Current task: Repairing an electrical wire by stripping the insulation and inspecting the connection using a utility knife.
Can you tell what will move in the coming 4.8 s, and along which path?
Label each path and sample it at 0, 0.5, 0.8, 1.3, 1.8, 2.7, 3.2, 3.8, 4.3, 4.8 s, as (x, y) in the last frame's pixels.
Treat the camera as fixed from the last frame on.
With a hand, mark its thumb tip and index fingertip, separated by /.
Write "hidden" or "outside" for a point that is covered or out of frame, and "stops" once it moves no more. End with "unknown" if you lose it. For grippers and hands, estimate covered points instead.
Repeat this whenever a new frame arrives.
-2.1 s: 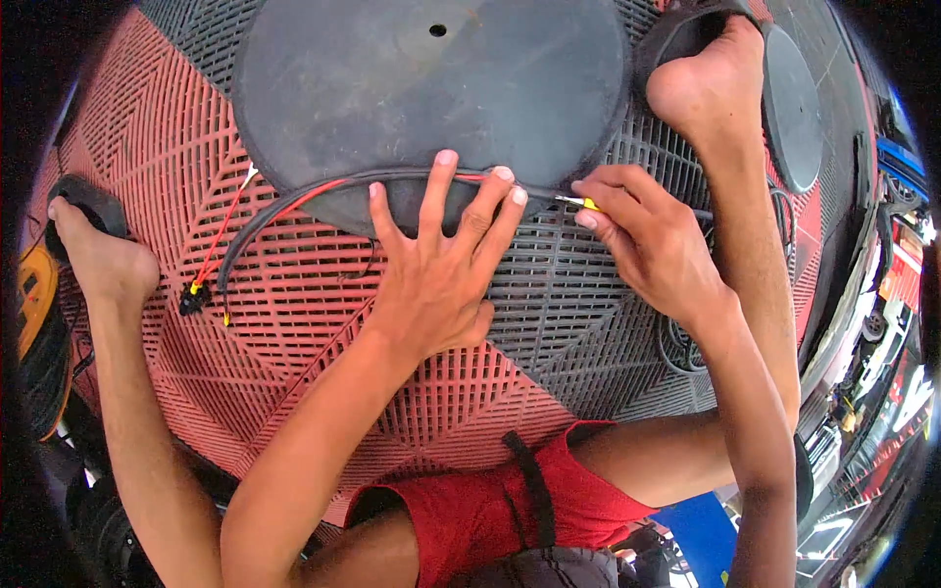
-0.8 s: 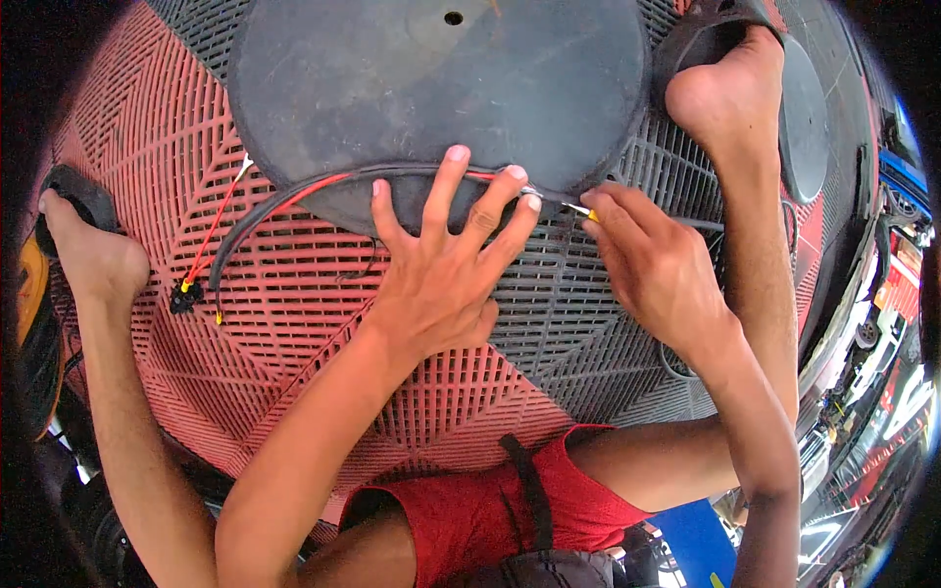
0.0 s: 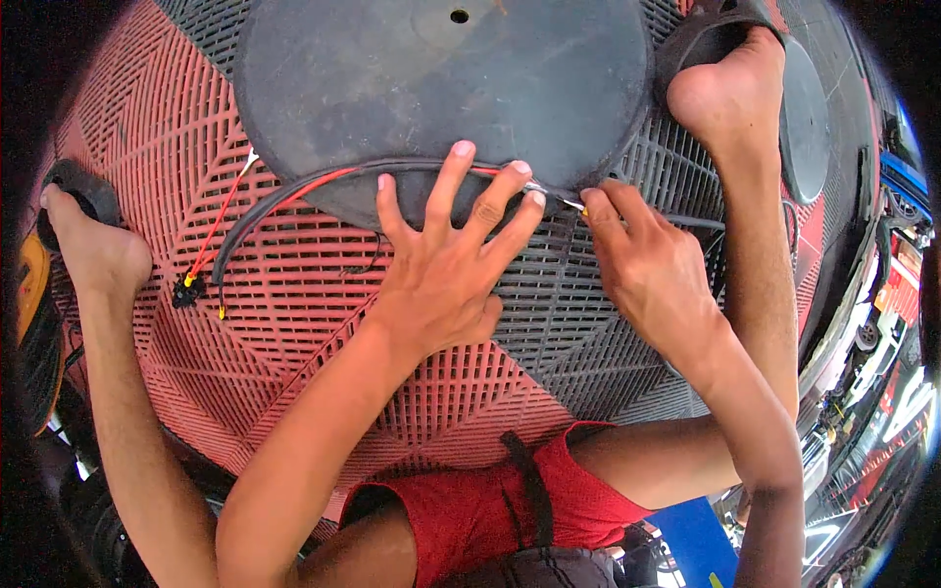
yellow utility knife: (585, 213) (605, 219) (585, 211) (580, 209) (584, 208) (580, 208) (607, 231) (578, 309) stops
right hand: (607, 240)/(593, 197) (612, 238)/(606, 208) (587, 228)/(590, 196) (595, 234)/(585, 193) (605, 238)/(591, 199) (596, 238)/(588, 199) (607, 259)/(604, 223) (595, 205)/(602, 188) (572, 208)/(579, 206) (569, 205)/(581, 199)

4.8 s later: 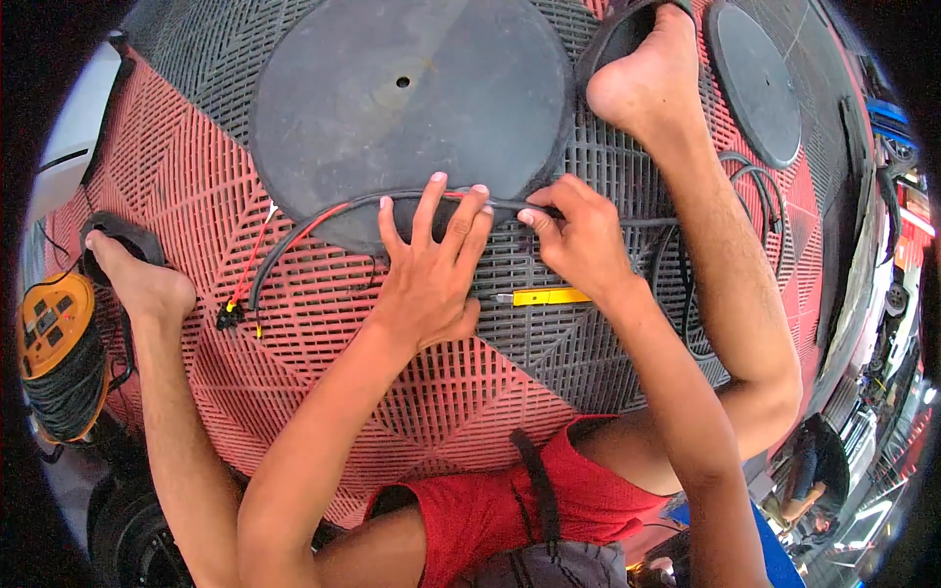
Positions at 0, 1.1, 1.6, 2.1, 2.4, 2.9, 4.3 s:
black cable with red wire and connectors: (509, 204) (496, 194) (500, 198) (495, 195) (494, 186) (494, 181) (482, 175)
left hand: (462, 298)/(482, 211) (486, 282)/(489, 193) (474, 283)/(496, 206) (470, 283)/(494, 209) (466, 274)/(480, 214) (455, 263)/(448, 250) (455, 208)/(453, 160)
right hand: (526, 212)/(535, 205) (500, 193)/(537, 211) (499, 187)/(541, 203) (500, 187)/(538, 202) (558, 186)/(571, 186) (556, 213)/(561, 199) (527, 214)/(537, 207)

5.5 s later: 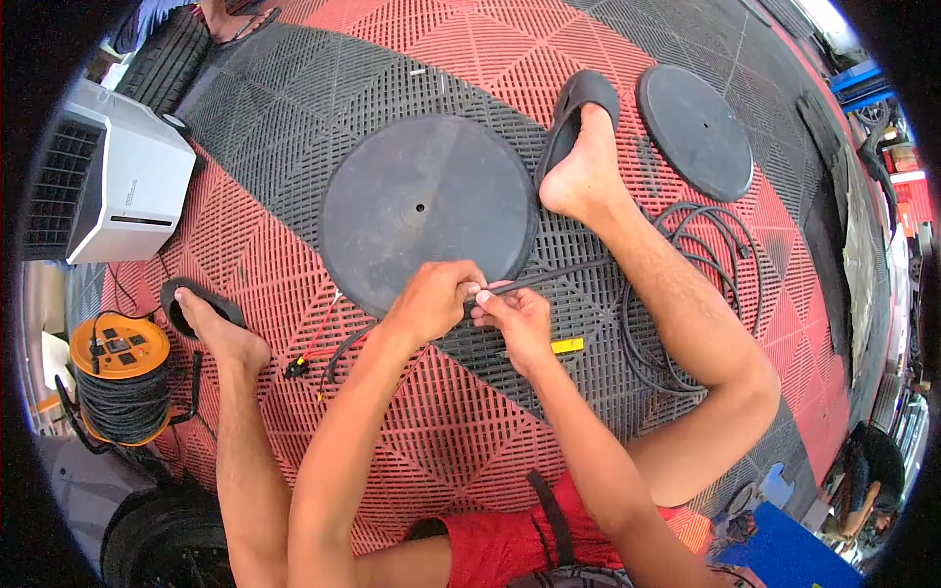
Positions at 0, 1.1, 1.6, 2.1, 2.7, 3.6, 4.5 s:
black cable with red wire and connectors: (493, 293) (495, 285) (488, 291) (473, 296) (475, 291) (478, 289) (486, 289)
left hand: (470, 288)/(472, 289) (472, 297)/(482, 277) (465, 293)/(469, 283) (461, 305)/(465, 293) (467, 327)/(466, 296) (490, 344)/(470, 292) (478, 356)/(474, 297)
right hand: (479, 294)/(484, 287) (512, 280)/(522, 278) (508, 287)/(515, 284) (479, 294)/(502, 291) (481, 282)/(506, 288) (479, 281)/(501, 285) (489, 282)/(510, 281)

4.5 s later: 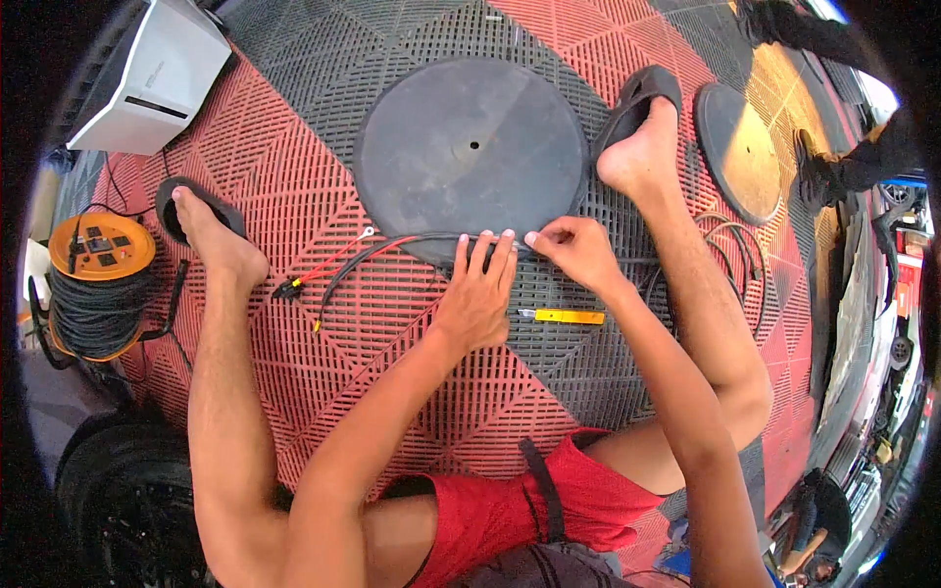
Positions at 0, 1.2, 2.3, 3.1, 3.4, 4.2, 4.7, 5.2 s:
yellow utility knife: (563, 316) (563, 316) (595, 285) (550, 255) stops
black cable with red wire and connectors: (522, 244) (516, 246) (535, 254) stops
right hand: (528, 237)/(546, 242) (519, 237)/(534, 239) (597, 299)/(597, 291) (561, 272)/(553, 248) (569, 275)/(555, 250) stops

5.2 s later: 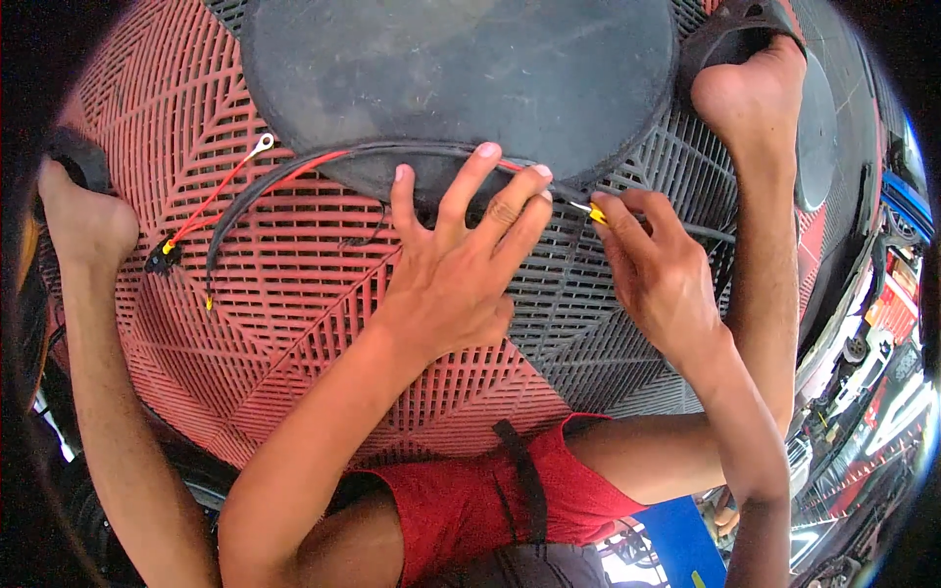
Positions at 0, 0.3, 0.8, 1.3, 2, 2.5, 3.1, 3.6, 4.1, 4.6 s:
yellow utility knife: (598, 215) (598, 213) (611, 220) (598, 213) (604, 220) (598, 213) (627, 216) (645, 203) (597, 212) (595, 212)
right hand: (609, 236)/(601, 202) (610, 234)/(599, 200) (620, 238)/(610, 204) (605, 234)/(600, 200) (612, 237)/(606, 202) (609, 236)/(602, 202) (586, 207)/(603, 195) (606, 202)/(617, 182) (590, 229)/(590, 184) (591, 227)/(590, 188)

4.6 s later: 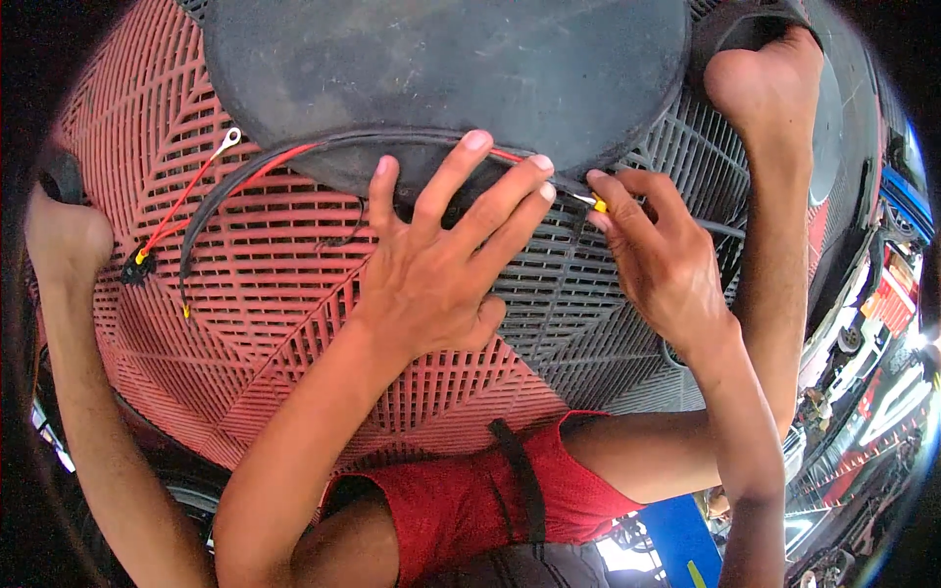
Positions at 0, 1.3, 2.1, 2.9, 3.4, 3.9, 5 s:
yellow utility knife: (600, 206) (608, 212) (602, 205) (606, 208) (600, 203) (602, 207) (615, 375)
right hand: (594, 221)/(594, 178) (613, 227)/(605, 187) (607, 220)/(599, 188) (619, 224)/(605, 192) (610, 222)/(602, 188) (621, 237)/(611, 199) (610, 244)/(628, 206)

